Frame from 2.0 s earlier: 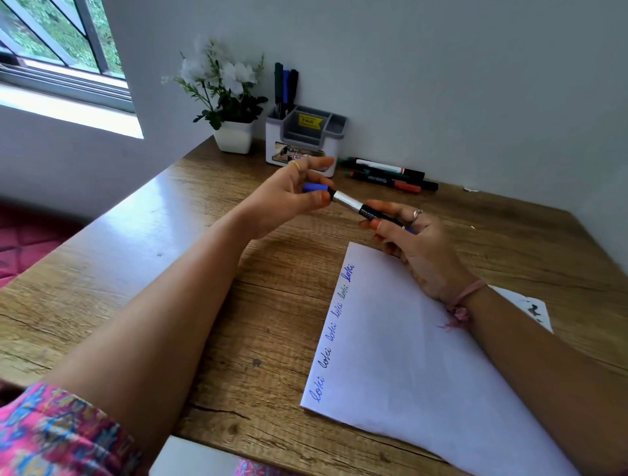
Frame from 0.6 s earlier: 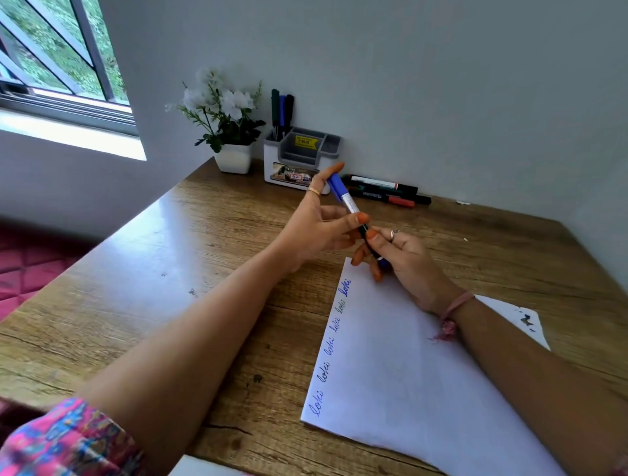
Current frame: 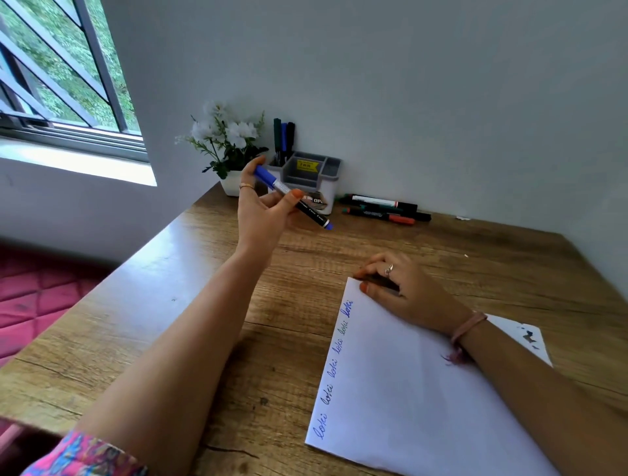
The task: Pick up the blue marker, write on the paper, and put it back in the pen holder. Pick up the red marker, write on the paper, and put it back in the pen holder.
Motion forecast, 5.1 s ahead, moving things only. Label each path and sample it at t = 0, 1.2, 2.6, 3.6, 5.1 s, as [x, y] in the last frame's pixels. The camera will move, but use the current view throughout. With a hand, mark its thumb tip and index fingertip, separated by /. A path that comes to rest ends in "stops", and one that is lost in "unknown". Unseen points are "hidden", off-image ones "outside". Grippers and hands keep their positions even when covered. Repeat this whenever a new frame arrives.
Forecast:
blue marker: [292, 197] [279, 141] [277, 153] stops
red marker: [381, 216] [381, 216] [377, 222] [369, 259] [400, 245]
left hand: [298, 195]/[267, 161] [285, 153]/[275, 112] [366, 220]/[367, 206] [361, 224]/[369, 219] [358, 278]/[354, 238]
right hand: [364, 285]/[352, 274] [364, 283]/[353, 272] [364, 283]/[353, 272] [361, 251]/[357, 262] [370, 266]/[366, 267]

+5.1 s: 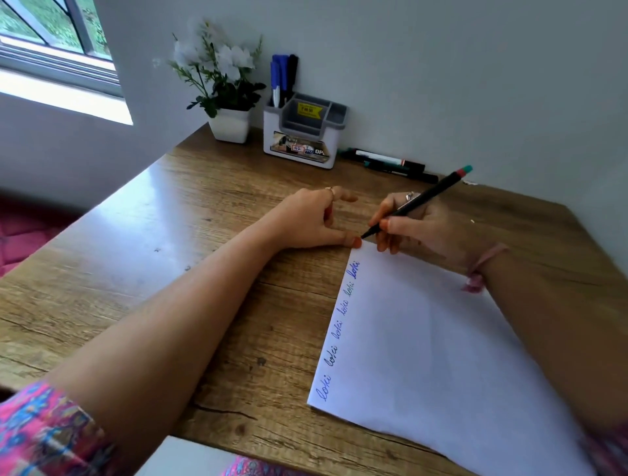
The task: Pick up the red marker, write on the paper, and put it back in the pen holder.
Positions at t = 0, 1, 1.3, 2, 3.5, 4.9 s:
red marker: [417, 202] [404, 212] [406, 210] [408, 209] [401, 215] [307, 142]
left hand: [363, 237]/[360, 194] [361, 230]/[352, 191] [361, 231]/[352, 190] [356, 223]/[348, 188] [347, 214]/[360, 202] [285, 125]/[263, 113]
right hand: [379, 224]/[375, 225] [370, 239]/[369, 237] [370, 236]/[370, 234] [371, 232]/[372, 232] [374, 210]/[382, 209] [388, 266]/[388, 246]

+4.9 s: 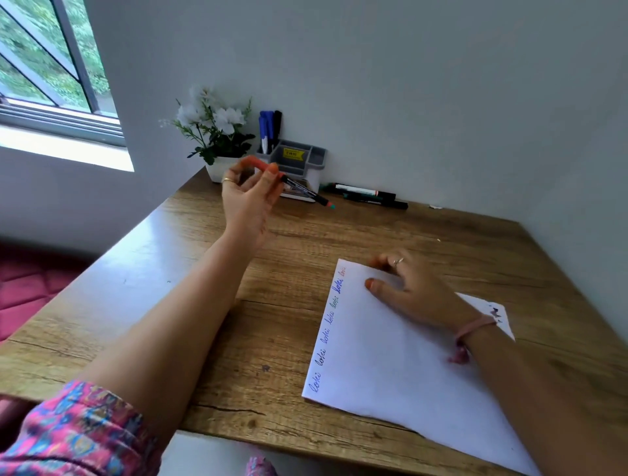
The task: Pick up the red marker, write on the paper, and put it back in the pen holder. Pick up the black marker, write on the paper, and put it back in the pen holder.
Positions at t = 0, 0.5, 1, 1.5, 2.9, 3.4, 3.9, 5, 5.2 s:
red marker: [292, 184] [308, 106] [316, 140] stops
black marker with teal end: [377, 201] [377, 201] [377, 201] [377, 201] [366, 206] [370, 243] [400, 248] [398, 306] [393, 318]
left hand: [274, 172]/[256, 162] [299, 85]/[291, 73] [320, 126]/[314, 119] [319, 125]/[309, 130] [358, 187]/[352, 198] [374, 202]/[375, 215] [394, 233]/[400, 279] [350, 279]/[349, 256] [350, 279]/[349, 257]
right hand: [367, 282]/[367, 266] [371, 280]/[359, 264] [373, 280]/[358, 261] [372, 279]/[357, 261] [375, 281]/[359, 261] [387, 243]/[371, 246] [398, 241]/[384, 255] [361, 329]/[347, 333] [351, 364]/[341, 354]

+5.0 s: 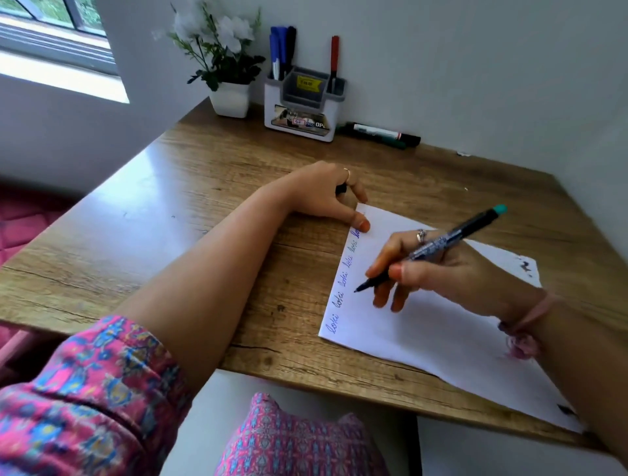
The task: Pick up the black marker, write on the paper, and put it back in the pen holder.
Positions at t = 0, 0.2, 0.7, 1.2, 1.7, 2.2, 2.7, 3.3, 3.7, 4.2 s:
black marker with teal end: [432, 247] [425, 262] [410, 275] [408, 273] [410, 272] [413, 268] [411, 267] [438, 177] [427, 184] [410, 180]
left hand: [371, 223]/[370, 199] [371, 223]/[369, 201] [371, 221]/[368, 199] [370, 221]/[366, 199] [370, 222]/[366, 200] [369, 222]/[366, 200] [369, 222]/[366, 200] [358, 185]/[368, 182] [356, 188]/[364, 175] [358, 179]/[365, 171]
right hand: [389, 270]/[372, 274] [375, 307]/[365, 296] [362, 322]/[352, 318] [361, 320]/[352, 317] [357, 315]/[353, 312] [361, 314]/[358, 310] [361, 310]/[357, 309] [406, 168]/[378, 166] [404, 169]/[405, 170] [399, 170]/[399, 169]

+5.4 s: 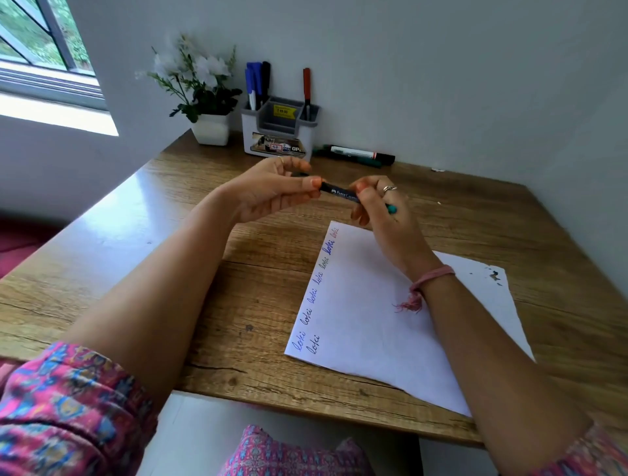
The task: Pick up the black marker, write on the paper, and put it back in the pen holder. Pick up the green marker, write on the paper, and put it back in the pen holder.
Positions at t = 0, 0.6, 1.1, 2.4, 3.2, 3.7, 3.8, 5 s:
black marker with teal end: [343, 193] [286, 113] [299, 75] [305, 92] stops
green marker: [349, 158] [349, 158] [349, 158] [349, 158] [364, 163] [356, 190] [357, 188] [396, 176]
left hand: [315, 182]/[315, 165] [273, 92]/[255, 77] [296, 49]/[289, 36] [349, 132]/[354, 129] [357, 165]/[354, 161] [359, 194]/[348, 189] [348, 165]/[349, 183] [339, 192]/[328, 197]
right hand: [358, 185]/[350, 191] [353, 222]/[352, 220] [350, 219]/[351, 220] [350, 218]/[348, 219] [350, 218]/[350, 215] [351, 195]/[361, 169] [359, 190]/[358, 180] [383, 170]/[372, 174]

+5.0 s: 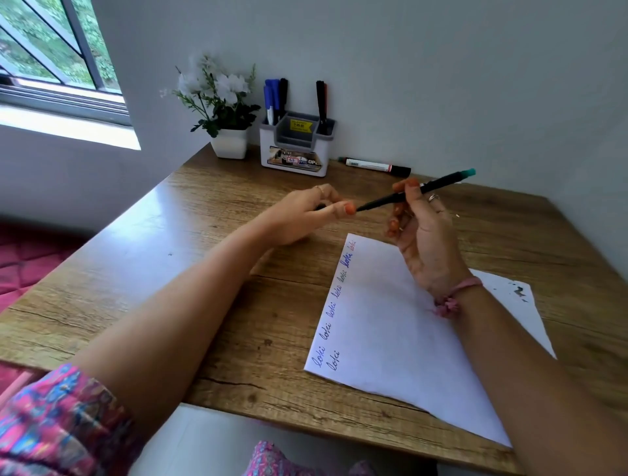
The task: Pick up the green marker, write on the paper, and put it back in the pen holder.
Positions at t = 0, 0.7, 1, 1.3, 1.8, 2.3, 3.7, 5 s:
green marker: [417, 189] [389, 244] [386, 271] [387, 282] [383, 284] [386, 281] [385, 273] [390, 235]
left hand: [358, 206]/[346, 210] [346, 243]/[342, 237] [351, 250]/[354, 230] [349, 249]/[353, 229] [351, 249]/[353, 230] [351, 250]/[353, 230] [351, 249]/[354, 227] [342, 221]/[350, 207]
right hand: [403, 184]/[392, 188] [355, 270]/[336, 265] [351, 312]/[350, 308] [356, 323]/[349, 323] [351, 325]/[346, 325] [355, 321]/[348, 321] [350, 314]/[346, 312] [379, 234]/[376, 222]

